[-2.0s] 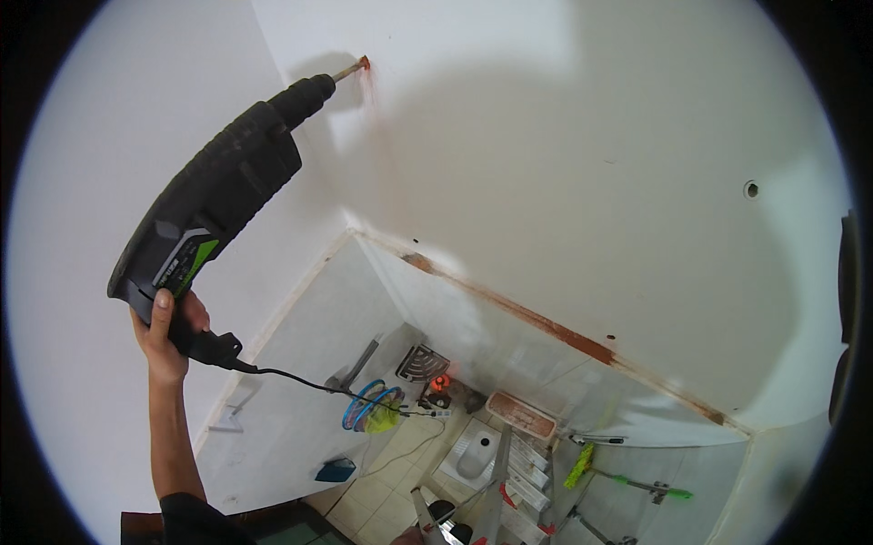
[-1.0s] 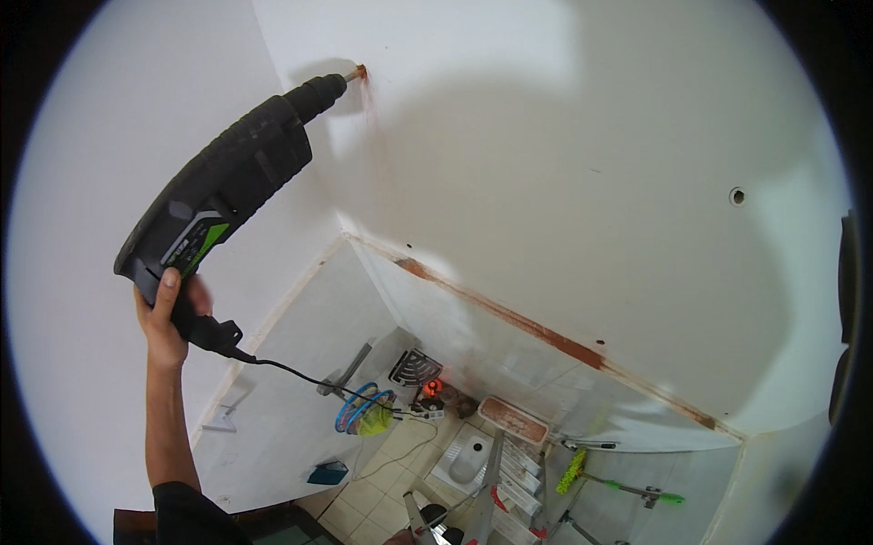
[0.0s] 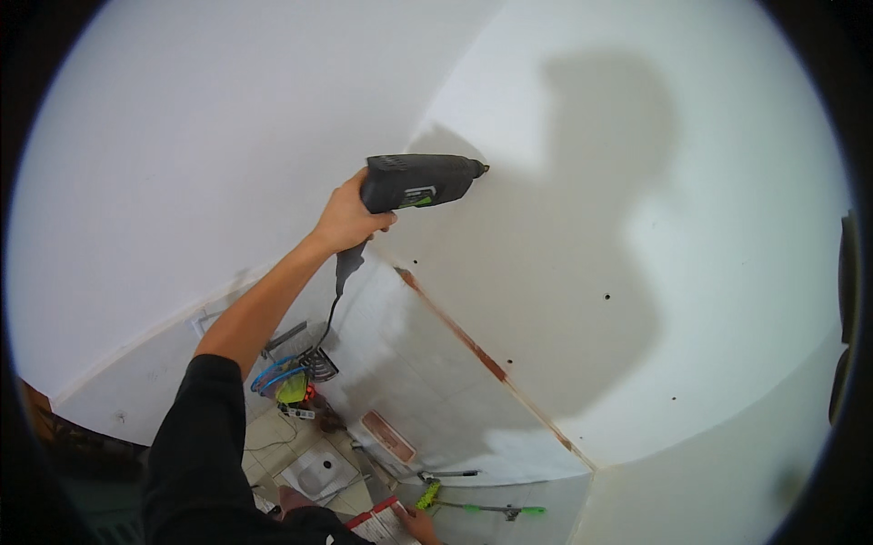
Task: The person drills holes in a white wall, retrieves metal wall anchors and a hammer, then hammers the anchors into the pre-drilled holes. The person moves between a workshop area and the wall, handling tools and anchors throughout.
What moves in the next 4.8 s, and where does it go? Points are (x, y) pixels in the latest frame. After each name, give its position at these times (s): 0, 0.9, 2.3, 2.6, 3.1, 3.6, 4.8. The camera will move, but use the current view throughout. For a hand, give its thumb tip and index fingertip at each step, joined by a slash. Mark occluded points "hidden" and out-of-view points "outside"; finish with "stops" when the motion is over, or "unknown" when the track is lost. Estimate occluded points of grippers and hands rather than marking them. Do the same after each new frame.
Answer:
black and green hammer drill: (413, 183) (418, 178) (125, 480) (147, 536) hidden hidden (183, 498)
right hand: (394, 505)/(403, 518) (390, 495)/(395, 502) (398, 501)/(406, 506) (399, 500)/(408, 504) (392, 505)/(403, 512) (394, 505)/(404, 518) (459, 512)/(467, 512)

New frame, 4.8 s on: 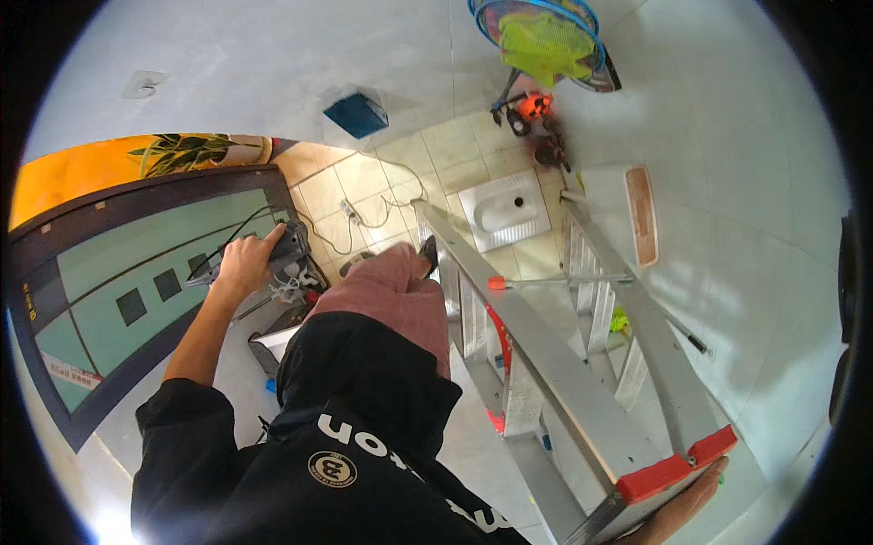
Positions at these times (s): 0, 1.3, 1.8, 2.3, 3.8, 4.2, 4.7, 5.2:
black and green hammer drill: (273, 251) (252, 231) (267, 223) (218, 207) (220, 71) (256, 56) (297, 46) (279, 32)
left hand: (262, 263)/(282, 223) (256, 248)/(241, 225) (270, 237)/(255, 232) (227, 220)/(214, 220) (217, 73)/(218, 79) (249, 68)/(255, 68) (288, 53)/(292, 55) (236, 38)/(244, 40)
right hand: (718, 464)/(709, 452) (540, 320)/(559, 307) (389, 215)/(394, 202) (271, 195)/(278, 191) (311, 14)/(319, 11) (314, 11)/(323, 9) (308, 7)/(314, 8) outside

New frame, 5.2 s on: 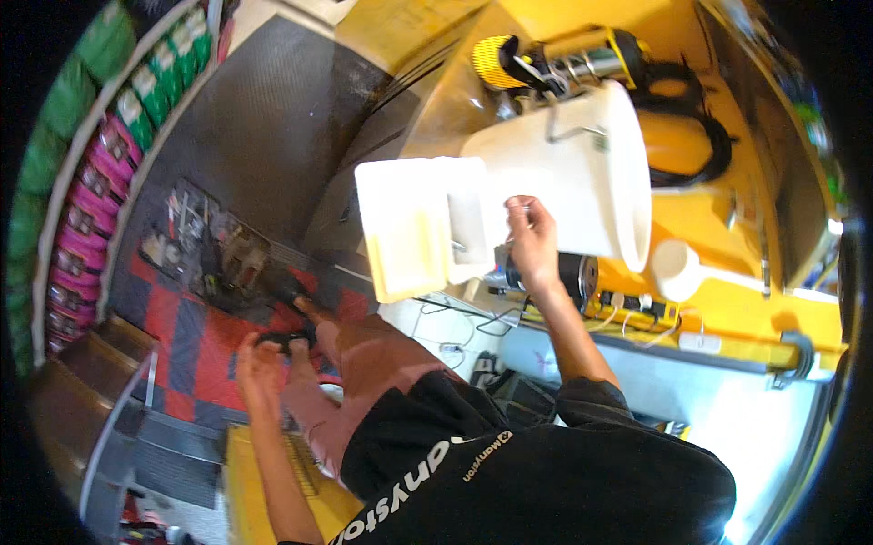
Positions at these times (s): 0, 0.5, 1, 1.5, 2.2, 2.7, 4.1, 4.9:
handful of metal wall anchors: hidden (405, 384) (417, 392) (437, 335) (438, 386) (407, 401) outside outside
left hand: (250, 351)/(260, 337) (363, 342)/(410, 319) (421, 380)/(380, 346) (413, 321)/(412, 297) (413, 350)/(438, 343) (366, 372)/(395, 380) outside outside
right hand: (498, 209)/(499, 210) (477, 226)/(471, 217) (403, 230)/(395, 215) (473, 218)/(457, 209) (436, 230)/(433, 223) (456, 210)/(451, 188) (131, 477)/(125, 465) outside

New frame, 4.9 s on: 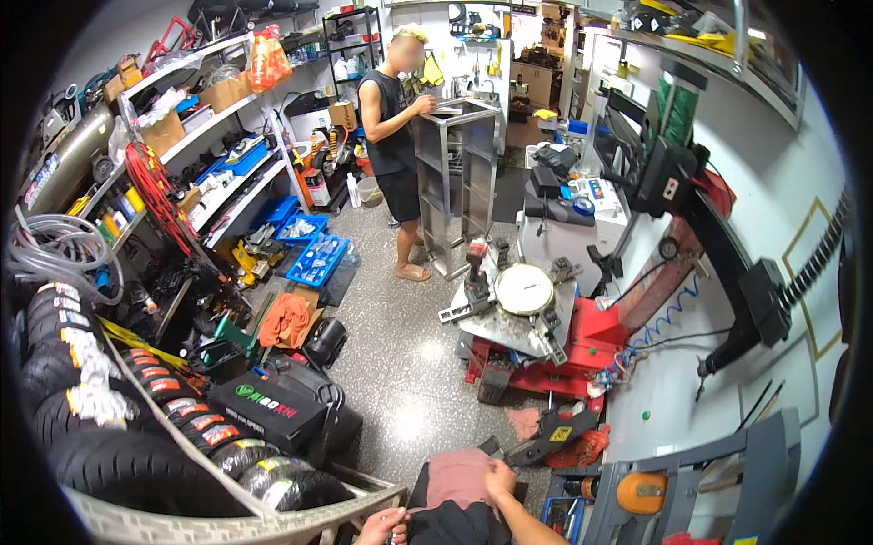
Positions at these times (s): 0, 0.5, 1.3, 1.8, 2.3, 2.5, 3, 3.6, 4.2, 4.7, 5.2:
handful of metal wall anchors: (331, 522) (342, 399) (327, 242) (325, 169) (354, 143) (354, 133) (387, 128) (433, 128) (468, 110) (477, 112) (487, 111)
left hand: (408, 510)/(415, 514) (319, 401)/(326, 398) (335, 239)/(340, 242) (321, 170)/(329, 170) (353, 140)/(356, 144) (355, 132)/(357, 134) (384, 127)/(385, 130) (440, 131)/(438, 136) (471, 116)/(471, 119) (485, 122)/(479, 120) (489, 118)/(485, 120)
right hand: (489, 469)/(491, 466) (347, 393)/(340, 387) (343, 223)/(345, 223) (339, 163)/(339, 168) (366, 141)/(361, 146) (365, 132)/(360, 136) (400, 130)/(394, 132) (434, 122)/(435, 123) (462, 108)/(472, 114) (476, 111)/(476, 115) (480, 111)/(480, 114)

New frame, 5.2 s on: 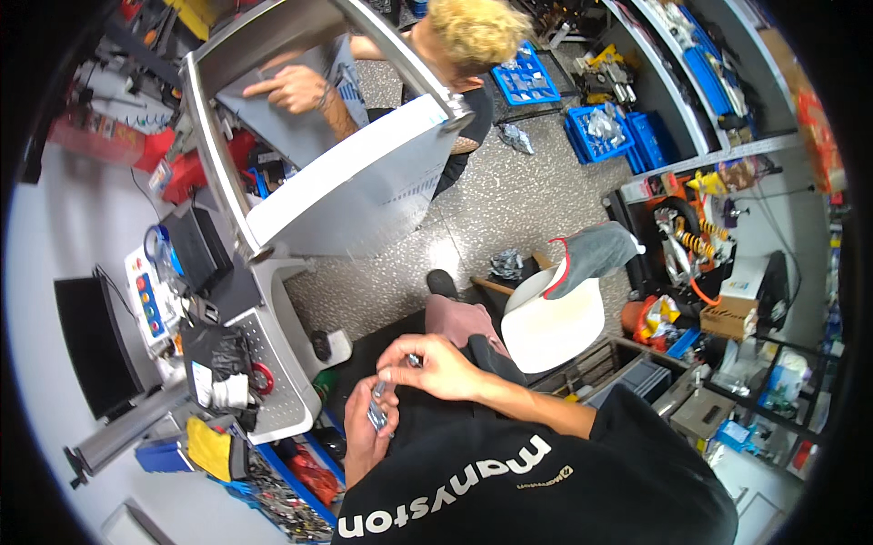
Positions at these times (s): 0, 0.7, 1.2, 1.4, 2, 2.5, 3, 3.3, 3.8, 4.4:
handful of metal wall anchors: (378, 406) (416, 408) (430, 385) (427, 385) (409, 428) (391, 440) (451, 441) (431, 423) (415, 542) outside
left hand: (362, 382)/(382, 382) (396, 405)/(417, 417) (403, 388)/(419, 395) (401, 389)/(418, 392) (384, 422)/(400, 416) (365, 441)/(371, 425) (437, 425)/(437, 415) (407, 418)/(419, 407) outside/(393, 539) outside
right hand: (384, 376)/(382, 369) (427, 384)/(413, 377) (441, 366)/(432, 357) (447, 366)/(442, 367) (430, 425)/(434, 416) (377, 409)/(385, 417) (405, 390)/(403, 400) (431, 416)/(409, 410) (394, 530)/(389, 527) outside

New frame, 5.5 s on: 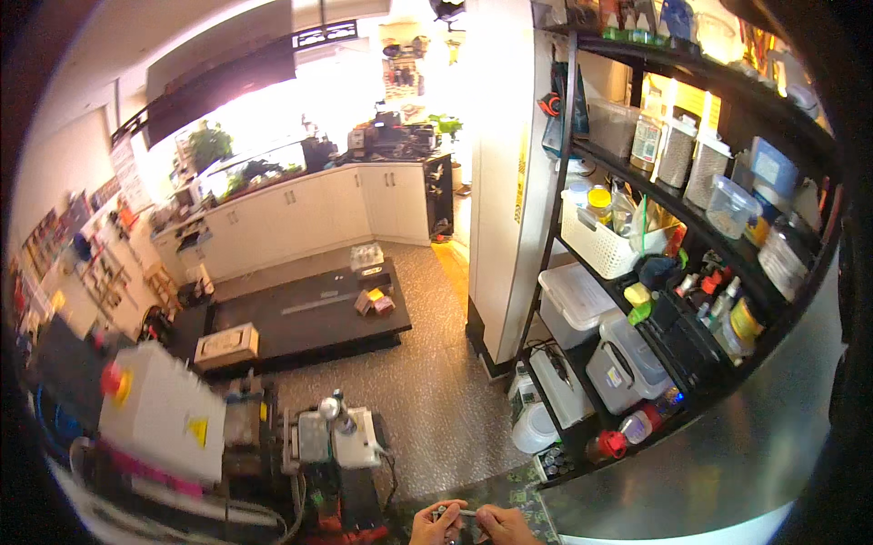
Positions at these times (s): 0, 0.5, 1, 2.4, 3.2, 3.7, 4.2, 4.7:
handful of metal wall anchors: (457, 518) (415, 353) (389, 271) (223, 268) (182, 310) (175, 333) (185, 316) (251, 288)
left hand: (455, 504)/(462, 505) (404, 357)/(410, 355) (369, 292)/(381, 291) (215, 269)/(221, 264) (175, 313)/(178, 310) (169, 339)/(170, 342) (178, 316)/(184, 328) (251, 279)/(254, 290)
right hand: (479, 513)/(475, 517) (424, 340)/(419, 345) (379, 256)/(377, 258) (227, 261)/(231, 268) (180, 305)/(186, 305) (152, 334)/(153, 340) (180, 321)/(186, 324) (249, 292)/(251, 296)

